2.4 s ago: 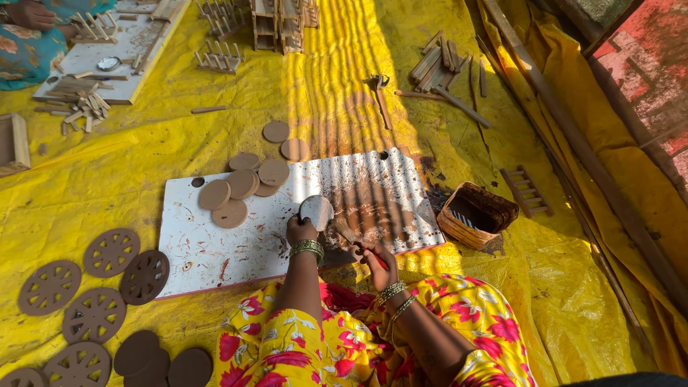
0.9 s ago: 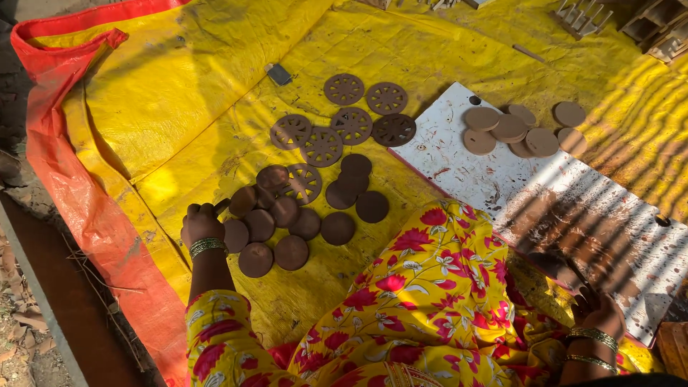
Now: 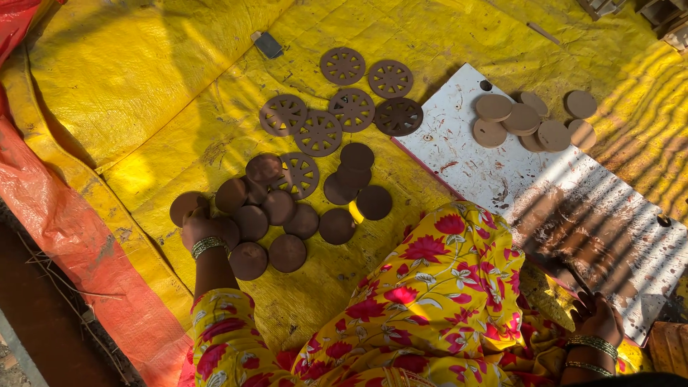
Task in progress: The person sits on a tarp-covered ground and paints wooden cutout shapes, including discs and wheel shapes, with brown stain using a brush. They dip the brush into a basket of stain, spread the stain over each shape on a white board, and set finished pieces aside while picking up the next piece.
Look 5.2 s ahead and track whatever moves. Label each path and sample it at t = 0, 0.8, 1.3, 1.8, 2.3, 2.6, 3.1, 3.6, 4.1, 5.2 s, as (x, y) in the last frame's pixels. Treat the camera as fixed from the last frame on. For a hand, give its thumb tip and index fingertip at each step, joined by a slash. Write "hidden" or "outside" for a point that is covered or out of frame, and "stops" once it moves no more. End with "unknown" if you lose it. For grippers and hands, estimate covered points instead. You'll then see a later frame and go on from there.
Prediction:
paintbrush: (581, 284) (578, 285) (569, 285) (640, 297) (682, 352) (658, 338) (666, 351) (675, 365) (662, 352) outside
dark stained wooden disc: (231, 196) (215, 189) (215, 186) (215, 186) hidden hidden hidden hidden hidden hidden
left hand: (218, 209)/(211, 206) (245, 185)/(239, 191) (265, 168)/(256, 167) (311, 194)/(314, 182) (468, 187)/(475, 181) (537, 205)/(543, 200) (528, 215)/(526, 209) (536, 246)/(536, 237) (535, 250)/(536, 241) (527, 249)/(528, 239)
right hand: (604, 294)/(600, 289) (598, 297)/(596, 290) (589, 296)/(585, 290) (666, 308)/(654, 307) outside (661, 334)/(663, 333) (674, 346)/(667, 347) outside/(685, 364) (684, 359)/(675, 361) outside

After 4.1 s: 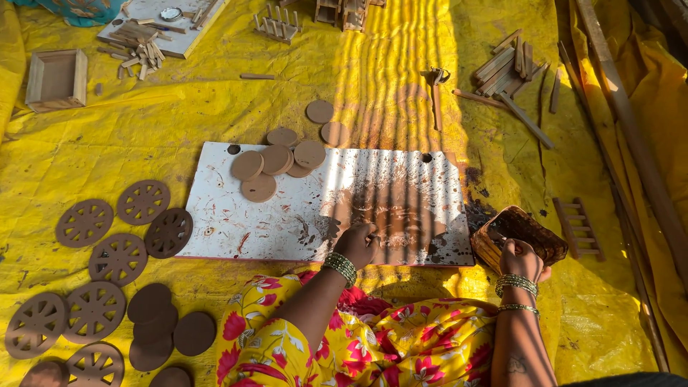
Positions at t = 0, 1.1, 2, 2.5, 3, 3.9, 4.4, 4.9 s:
paintbrush: (503, 241) (530, 239) (522, 252) (538, 256) (527, 248) (518, 247) (557, 234) (524, 243)
light brown wooden disc: (258, 187) (258, 187) (258, 187) (264, 187) (332, 185) (368, 235) (369, 238) (359, 230)
left hand: (375, 240)/(373, 231) (368, 245)/(366, 235) (271, 200)/(252, 194) (285, 200)/(245, 183) (327, 172)/(341, 167) (370, 235)/(370, 221) (363, 240)/(359, 227) (355, 234)/(351, 224)
right hand: (514, 236)/(514, 240) (541, 239)/(538, 239) (542, 244)/(538, 252) (571, 249)/(557, 254) (566, 248)/(549, 248) (526, 254)/(523, 250) (533, 264)/(534, 245) (511, 254)/(506, 254)

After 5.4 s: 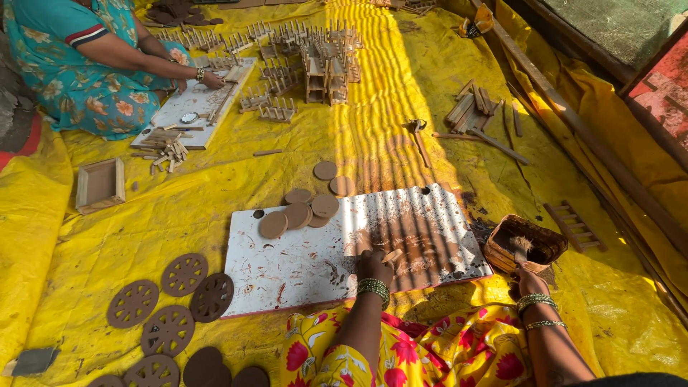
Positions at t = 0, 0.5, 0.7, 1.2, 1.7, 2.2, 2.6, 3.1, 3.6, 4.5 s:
paintbrush: (520, 257) (540, 249) (555, 249) (537, 254) (524, 248) (483, 236) (432, 237) (409, 265) (402, 269) (409, 266)
light brown wooden disc: (391, 256) (391, 249) (394, 247) (400, 254) (406, 254) (405, 264) (386, 259) (385, 270) stops
left hand: (389, 262)/(386, 252) (394, 250)/(389, 243) (395, 248)/(390, 240) (400, 251)/(396, 241) (404, 257)/(400, 247) (400, 265)/(395, 259) (381, 264)/(376, 259) (378, 277)/(370, 270) (380, 277)/(375, 274) (380, 276)/(374, 275)
right hand: (519, 257)/(513, 262) (532, 248)/(529, 245) (542, 253)/(537, 249) (525, 257)/(519, 259) (516, 260)/(512, 260) (479, 251)/(483, 241) (439, 261)/(436, 254) (433, 292)/(416, 267) (429, 290)/(409, 273) (428, 279)/(416, 268)

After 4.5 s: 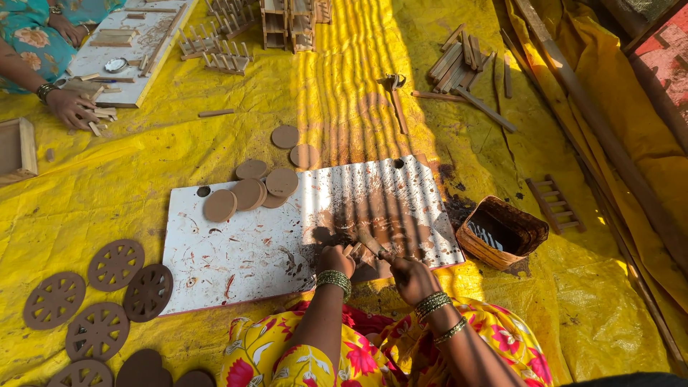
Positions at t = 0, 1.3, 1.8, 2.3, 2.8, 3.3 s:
left hand: (347, 255)/(342, 253) (349, 249)/(341, 246) (347, 248)/(339, 245) (347, 247)/(336, 239) stops

